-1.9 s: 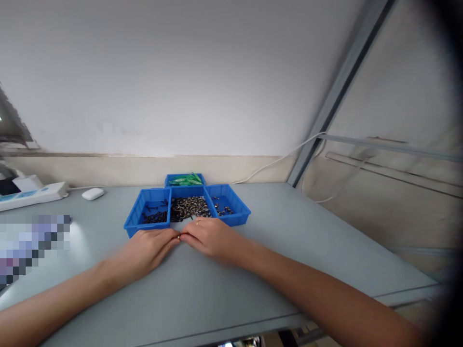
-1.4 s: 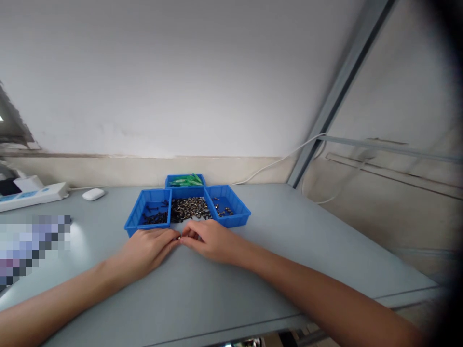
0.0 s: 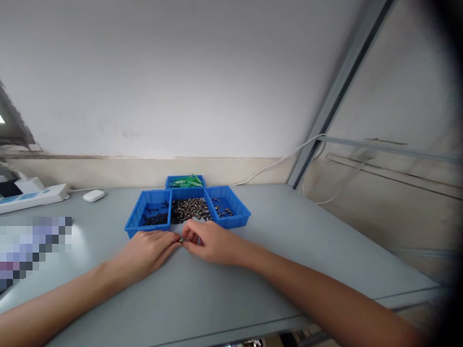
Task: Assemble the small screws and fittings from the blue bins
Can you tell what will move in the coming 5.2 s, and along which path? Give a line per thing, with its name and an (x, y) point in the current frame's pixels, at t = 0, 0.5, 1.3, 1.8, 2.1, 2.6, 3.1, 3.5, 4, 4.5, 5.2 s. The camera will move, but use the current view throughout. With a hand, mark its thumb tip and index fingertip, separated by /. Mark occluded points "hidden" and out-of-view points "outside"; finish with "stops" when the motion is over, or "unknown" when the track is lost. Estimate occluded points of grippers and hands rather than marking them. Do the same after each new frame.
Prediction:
right hand: (186, 244)/(182, 242) (188, 241)/(180, 239) (186, 239)/(181, 238) (183, 243)/(185, 243) (184, 245)/(187, 245) (184, 248)/(190, 248) (185, 247)/(191, 249) (182, 245)/(186, 252) (184, 248)/(185, 247) (187, 241)/(187, 242) (184, 244)/(185, 244)

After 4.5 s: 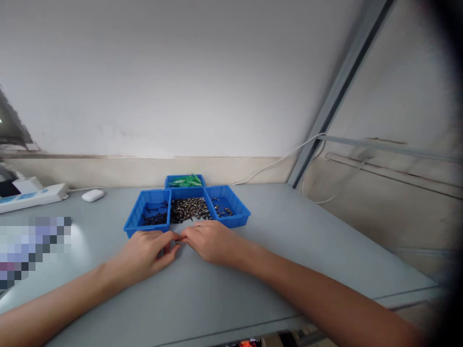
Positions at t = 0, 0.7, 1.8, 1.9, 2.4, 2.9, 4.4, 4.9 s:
left hand: (177, 246)/(177, 246) (176, 245)/(176, 247) (175, 246)/(176, 245) (175, 246)/(177, 246) (178, 250)/(174, 253) (179, 248)/(174, 253) (178, 247)/(177, 246) (179, 249)/(170, 256)
right hand: (186, 241)/(187, 242) (183, 245)/(184, 244) (184, 243)/(182, 247) (185, 241)/(181, 246) (184, 249)/(188, 257) (185, 247)/(189, 249) stops

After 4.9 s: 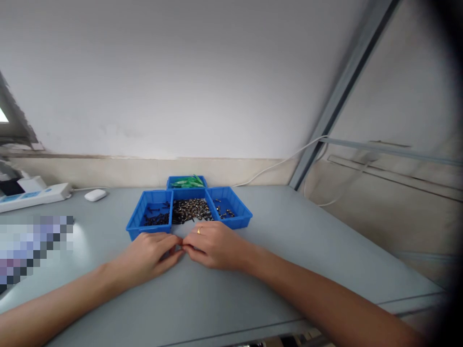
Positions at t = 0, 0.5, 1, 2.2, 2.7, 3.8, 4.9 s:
left hand: (182, 250)/(172, 257) (181, 248)/(175, 254) (178, 245)/(178, 247) (181, 250)/(170, 256) (182, 250)/(179, 251) (180, 250)/(179, 249) (181, 251)/(172, 259)

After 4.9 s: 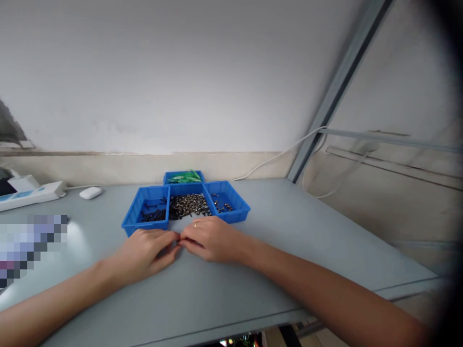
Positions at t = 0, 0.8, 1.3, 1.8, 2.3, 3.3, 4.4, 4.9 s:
left hand: (178, 247)/(169, 254) (178, 245)/(172, 250) (179, 246)/(178, 244) (179, 246)/(180, 244) (180, 247)/(175, 250) (179, 246)/(176, 246) (175, 245)/(175, 245) (178, 248)/(169, 256)

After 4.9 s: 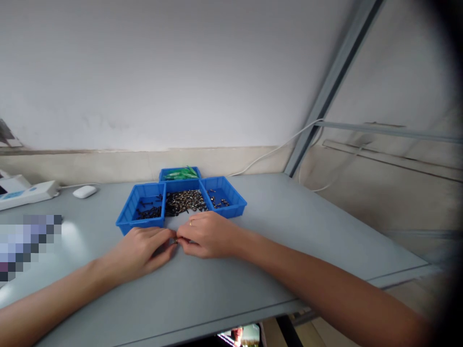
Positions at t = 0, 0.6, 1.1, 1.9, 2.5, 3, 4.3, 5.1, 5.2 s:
left hand: (174, 245)/(166, 253) (173, 241)/(166, 251) (174, 240)/(170, 242) (172, 239)/(172, 237) (177, 242)/(165, 251) (174, 240)/(173, 240) (174, 244)/(171, 249) stops
right hand: (180, 242)/(188, 242) (185, 234)/(187, 239) (179, 236)/(178, 241) (181, 239)/(186, 241) (179, 241)/(186, 242) (181, 241)/(183, 243) (196, 228)/(192, 231) (214, 227)/(205, 225) (213, 228)/(204, 226)

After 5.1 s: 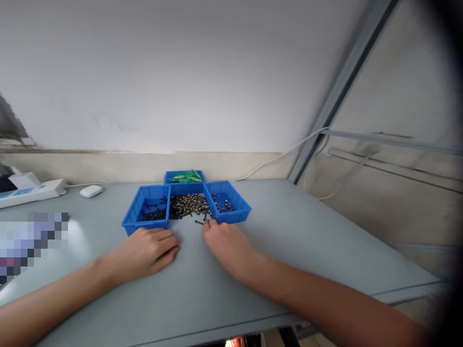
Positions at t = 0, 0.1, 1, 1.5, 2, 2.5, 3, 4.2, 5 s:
thin black screw: (199, 223) (198, 225) (190, 223) (186, 225) (179, 241) (180, 239) (180, 242) (178, 248) (181, 242)
right hand: (217, 232)/(208, 229) (216, 233)/(207, 231) (197, 233)/(194, 236) (196, 233)/(185, 235) (188, 245)/(180, 247) (184, 241)/(189, 243) (186, 242)/(192, 246) (186, 246)/(192, 250) (193, 243)/(200, 249)

